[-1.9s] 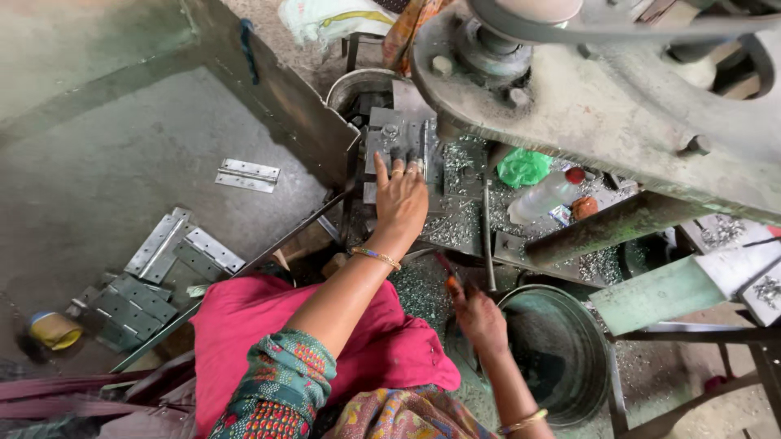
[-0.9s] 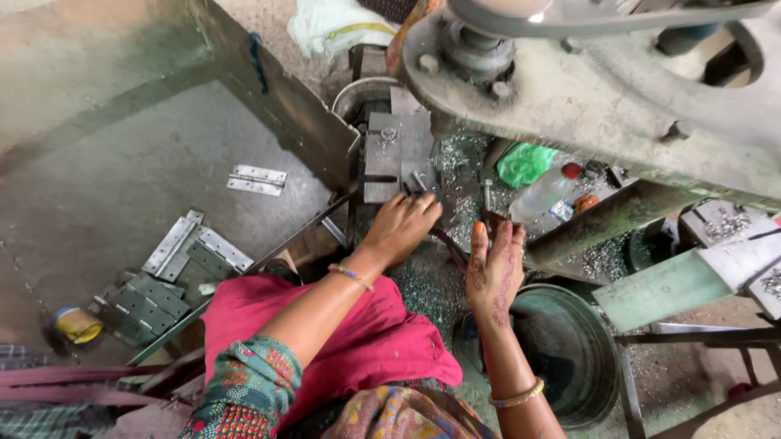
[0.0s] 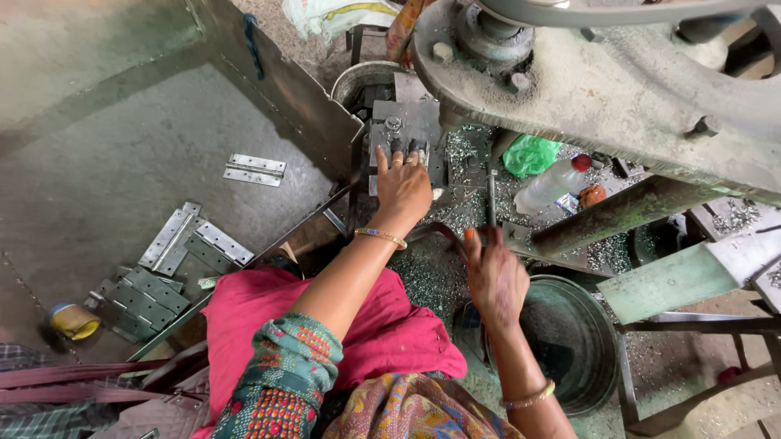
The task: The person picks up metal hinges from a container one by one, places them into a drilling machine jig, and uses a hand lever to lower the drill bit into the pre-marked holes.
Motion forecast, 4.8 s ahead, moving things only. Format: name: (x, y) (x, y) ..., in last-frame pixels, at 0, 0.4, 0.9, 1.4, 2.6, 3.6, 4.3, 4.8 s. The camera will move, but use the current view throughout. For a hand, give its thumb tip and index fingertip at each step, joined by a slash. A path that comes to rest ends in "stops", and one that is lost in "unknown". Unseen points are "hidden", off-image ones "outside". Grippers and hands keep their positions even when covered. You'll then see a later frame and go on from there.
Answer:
steel butt hinge: (423, 162) (427, 165) (429, 150) (431, 134) hidden hidden hidden hidden
steel butt hinge: (255, 169) (255, 169) (255, 169) (255, 169) (289, 187) (426, 180) (428, 156) (427, 149)
dark red drill press hand lever: (454, 239) (450, 234) (451, 240) (453, 243) (474, 238) (453, 241) (453, 236) (450, 250)
left hand: (423, 179)/(417, 160) (420, 194)/(419, 182) (428, 186)/(421, 191) (430, 174)/(423, 170) (281, 191)/(282, 184) (431, 206)/(420, 191) (429, 190)/(421, 186) (430, 184)/(424, 183)
right hand: (473, 241)/(487, 243) (467, 250)/(478, 252) (469, 258)/(475, 265) (468, 265)/(481, 270) (516, 221)/(523, 226) (453, 254)/(471, 240) (463, 252)/(477, 256) (462, 270)/(474, 267)

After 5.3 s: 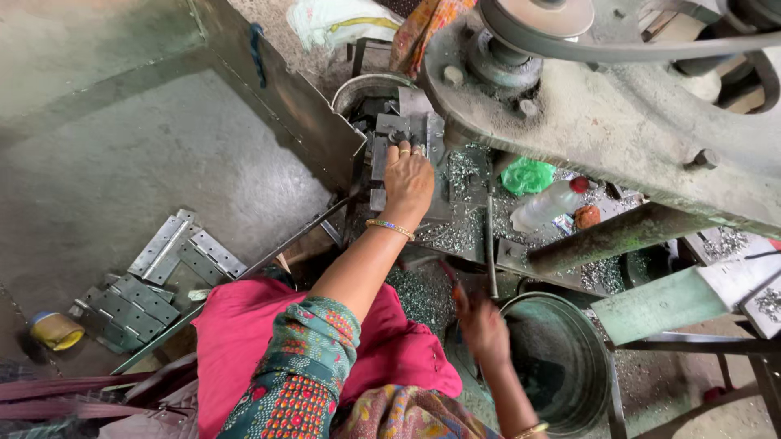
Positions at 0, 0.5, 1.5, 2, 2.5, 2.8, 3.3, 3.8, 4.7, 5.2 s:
steel butt hinge: (425, 138) (439, 210) (426, 170) (418, 157) (431, 144) (430, 136) (417, 118) hidden hidden hidden
steel butt hinge: (210, 256) (210, 256) (210, 256) (210, 256) (210, 256) (210, 256) (210, 256) (207, 245) (431, 195) (428, 184)
dark red drill press hand lever: (449, 272) (465, 259) (448, 269) (445, 270) (453, 267) (455, 264) (462, 258) (451, 251) (459, 252) (450, 279)
left hand: (424, 169)/(418, 171) (421, 236)/(427, 216) (425, 204)/(414, 199) (419, 207)/(411, 208) (431, 186)/(428, 170) (429, 172)/(421, 169) (432, 168)/(430, 160) (224, 247)/(192, 243) (443, 229)/(444, 201) (421, 214)/(417, 209)
right hand: (452, 294)/(468, 299) (495, 236)/(503, 227) (451, 287)/(471, 292) (450, 294)/(467, 290) (461, 287)/(472, 288) (464, 279)/(479, 286) (494, 229)/(507, 221) (495, 237)/(503, 238) (472, 227)/(485, 228) (454, 289)/(470, 300)

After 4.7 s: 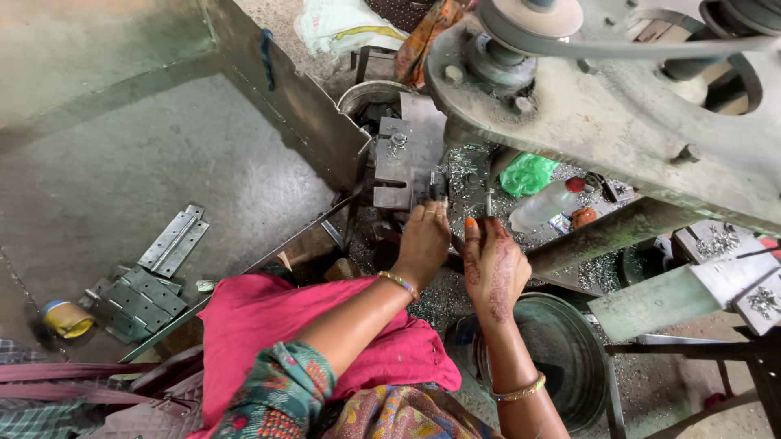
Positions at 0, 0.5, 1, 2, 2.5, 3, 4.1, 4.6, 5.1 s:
steel butt hinge: (431, 189) (429, 180) (429, 177) (429, 154) (427, 140) (428, 154) (430, 178) (428, 181) (426, 163)
dark red drill press hand lever: (458, 245) (449, 275) (448, 253) (449, 265) (448, 259) (453, 259) (447, 264) (447, 269) (449, 262)
left hand: (443, 225)/(444, 199) (422, 212)/(418, 207) (423, 200)/(421, 192) (425, 185)/(421, 184) (421, 169)/(417, 168) (424, 191)/(418, 174) (427, 208)/(421, 197) (419, 208)/(416, 204) (423, 199)/(418, 193)
right hand: (470, 221)/(483, 223) (453, 284)/(469, 296) (453, 263)/(472, 272) (460, 283)/(471, 286) (460, 275)/(470, 282) (478, 249)/(496, 242) (462, 269)/(474, 273) (456, 286)/(466, 298) (462, 272)/(467, 279)

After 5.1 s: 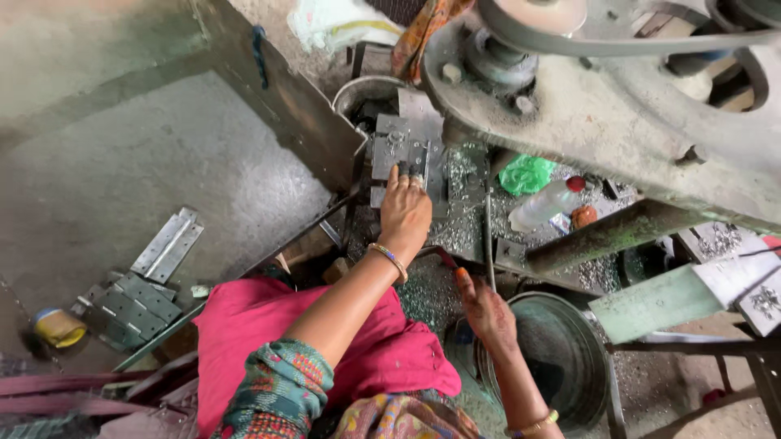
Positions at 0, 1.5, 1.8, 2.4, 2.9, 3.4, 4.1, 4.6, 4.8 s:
steel butt hinge: (423, 162) (427, 113) hidden hidden hidden hidden hidden hidden hidden
steel butt hinge: (167, 246) (167, 246) (161, 252) (356, 173) (426, 182) (431, 172) (429, 167) (432, 152) (430, 144)
dark red drill press hand lever: (449, 261) (457, 254) (456, 259) (451, 246) (451, 258) (457, 266) (454, 254) (452, 246) (455, 263)
left hand: (421, 198)/(416, 190) (421, 167)/(423, 156) (199, 231)/(185, 231) (365, 198)/(346, 171) (430, 209)/(419, 201) (424, 206)/(420, 199) (429, 199)/(424, 200) (431, 189)/(429, 185) (433, 183)/(430, 182)
right hand: (462, 272)/(467, 278) (483, 235)/(499, 237) (490, 236)/(500, 233) (474, 236)/(494, 231) (462, 263)/(483, 265) (460, 280)/(478, 292) (470, 264)/(478, 262) (467, 259)/(477, 270) (460, 281)/(475, 288)

